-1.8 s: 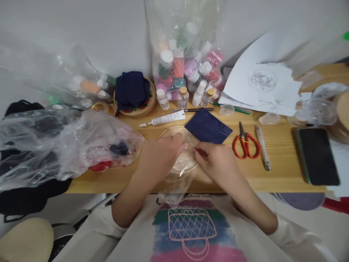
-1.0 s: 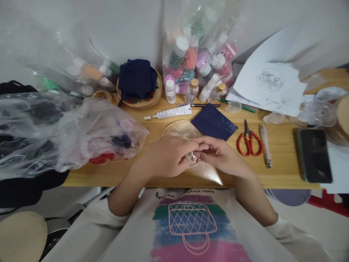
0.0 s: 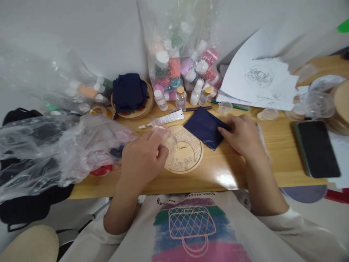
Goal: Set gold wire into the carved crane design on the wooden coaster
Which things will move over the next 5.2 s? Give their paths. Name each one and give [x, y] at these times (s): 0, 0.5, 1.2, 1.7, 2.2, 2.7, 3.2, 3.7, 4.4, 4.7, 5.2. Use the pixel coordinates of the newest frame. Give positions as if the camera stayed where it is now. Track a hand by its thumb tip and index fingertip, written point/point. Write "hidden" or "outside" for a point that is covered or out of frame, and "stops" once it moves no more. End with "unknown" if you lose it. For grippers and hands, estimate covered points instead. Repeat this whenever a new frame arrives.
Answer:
navy blue square sheet: [207, 128] [228, 125] [218, 134] [202, 137] [202, 140] [200, 145] [197, 150] [199, 151] [203, 151] [204, 151] [202, 146]
small clear plastic sleeve: [162, 138] [166, 126] [163, 122] [160, 122] [158, 125] [156, 127] [159, 128] [160, 128] [163, 128] [163, 130] [167, 131]
left hand: [158, 145]/[164, 137] [175, 139]/[179, 130] [184, 138]/[178, 132] [183, 140]/[177, 129] [183, 135]/[177, 131] [177, 131]/[176, 133] [178, 132]/[179, 128] [179, 134]/[181, 131] [185, 135]/[183, 135] [183, 135]/[183, 134] [182, 138]/[185, 138]
right hand: [220, 128]/[223, 127] [251, 132]/[254, 130] [246, 142]/[244, 139] [221, 136]/[216, 137] [219, 133]/[216, 135] [214, 139]/[212, 141] [212, 145]/[210, 148] [213, 147]/[213, 149] [215, 145]/[214, 142] [223, 149]/[210, 147] [207, 150]/[207, 154]

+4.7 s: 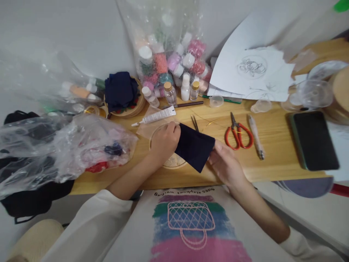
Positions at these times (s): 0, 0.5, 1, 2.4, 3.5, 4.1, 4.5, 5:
navy blue square sheet: [194, 146] [193, 141] [189, 135] [173, 139] [169, 163] [170, 150] [169, 148] [171, 150]
small clear plastic sleeve: [154, 127] [158, 128] [166, 132] [170, 139] [168, 161] [169, 149] [168, 147] [170, 150]
left hand: [174, 131]/[176, 130] [173, 133]/[176, 133] [182, 139]/[183, 134] [128, 134]/[141, 125] [132, 149]/[160, 151] [165, 144]/[166, 132] [158, 128]/[162, 131] [161, 131]/[164, 134]
right hand: [209, 143]/[199, 142] [196, 144]/[196, 149] [191, 144]/[191, 148] [192, 139]/[191, 139] [182, 151]/[185, 153] [179, 123]/[172, 121] [171, 141]/[173, 141] [177, 135]/[174, 125]

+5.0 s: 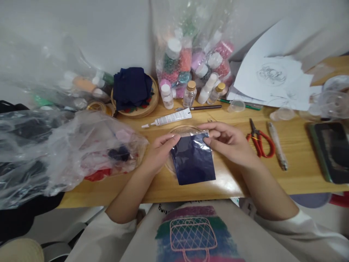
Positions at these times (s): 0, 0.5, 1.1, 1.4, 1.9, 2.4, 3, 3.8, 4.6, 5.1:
navy blue square sheet: [193, 158] [203, 161] [204, 156] [201, 156] [200, 160] [200, 161] [206, 167] [214, 169] [263, 214] [263, 215]
small clear plastic sleeve: [192, 157] [202, 161] [202, 156] [201, 156] [200, 160] [199, 162] [203, 167] [213, 170] [267, 215] [267, 214]
left hand: [183, 135]/[182, 138] [189, 145]/[188, 137] [185, 142]/[186, 154] [191, 159]/[192, 153] [188, 164]/[193, 155] [189, 160]/[193, 157] [189, 167]/[194, 168] [200, 176]/[202, 174] [220, 197]/[224, 203] [225, 196]/[224, 204]
right hand: [202, 141]/[196, 129] [204, 135]/[199, 133] [206, 134]/[205, 133] [204, 152]/[203, 143] [204, 164]/[200, 158] [205, 165]/[202, 164] [214, 165]/[208, 164] [215, 166]/[211, 166] [265, 232]/[249, 217] [266, 233]/[246, 216]

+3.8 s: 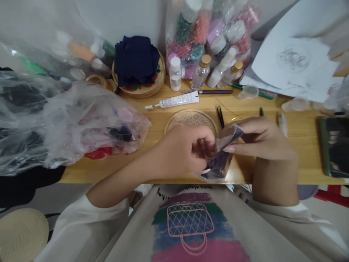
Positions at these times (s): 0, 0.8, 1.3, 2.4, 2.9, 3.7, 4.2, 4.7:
navy blue square sheet: [222, 151] [276, 195] [277, 195] [276, 196] [272, 193] [233, 172] [218, 150] [203, 142]
small clear plastic sleeve: [221, 153] [281, 195] [283, 195] [279, 197] [274, 192] [229, 172] [215, 150] [203, 140]
left hand: [206, 158]/[209, 156] [230, 177]/[233, 184] [237, 176]/[232, 184] [231, 183]/[220, 197] [231, 181]/[218, 194] [205, 147]/[197, 158] [196, 121]/[198, 123] [188, 117]/[194, 115]
right hand: [223, 150]/[220, 149] [279, 210]/[259, 197] [279, 211]/[256, 196] [269, 208]/[262, 205] [263, 205]/[257, 205] [231, 166]/[221, 166] [219, 142]/[209, 135] [216, 120]/[209, 115]

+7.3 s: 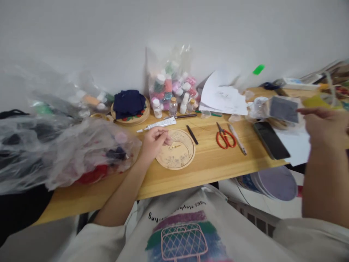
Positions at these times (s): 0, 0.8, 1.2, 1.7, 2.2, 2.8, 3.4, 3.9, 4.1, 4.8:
round carved wooden coaster: [175, 148] [175, 148] [178, 141] [173, 141] [171, 143] [172, 142] [172, 143] [171, 144] stops
left hand: [169, 132]/[166, 132] [167, 137]/[169, 133] [174, 160]/[176, 146] [172, 164]/[174, 145] [174, 165]/[175, 146] [172, 164]/[174, 146] [174, 163]/[175, 148] [173, 160]/[174, 148] [173, 160]/[174, 147] [174, 165]/[178, 146]

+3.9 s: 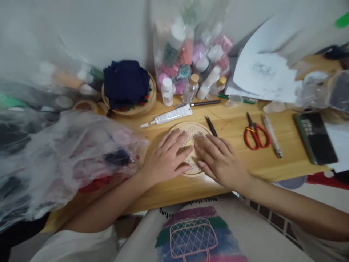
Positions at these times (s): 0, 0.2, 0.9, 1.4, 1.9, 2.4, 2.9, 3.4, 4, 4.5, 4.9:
round carved wooden coaster: [190, 148] [190, 148] [190, 147] [191, 146] [192, 146] [201, 157] [189, 155] [190, 151] stops
black tweezers: [211, 127] [211, 127] [223, 131] [223, 137] [228, 142] [230, 136] [203, 125] [221, 140] [214, 147] [210, 151] [210, 151]
left hand: [190, 165]/[192, 148] [190, 164]/[192, 148] [192, 170]/[196, 146] [191, 168]/[195, 146] [187, 158]/[186, 138] [189, 168]/[190, 148] [198, 188]/[197, 161] [197, 182]/[192, 156] [193, 176]/[191, 154] [193, 173]/[190, 154] [194, 171]/[189, 154]
right hand: [197, 161]/[195, 146] [201, 154]/[196, 142] [220, 121]/[212, 114] [210, 136]/[206, 126] [211, 134]/[211, 131] [219, 130]/[219, 125] [194, 127]/[190, 123] [204, 141]/[201, 134] [200, 151]/[198, 147] [198, 154]/[194, 151] [198, 154]/[196, 151]

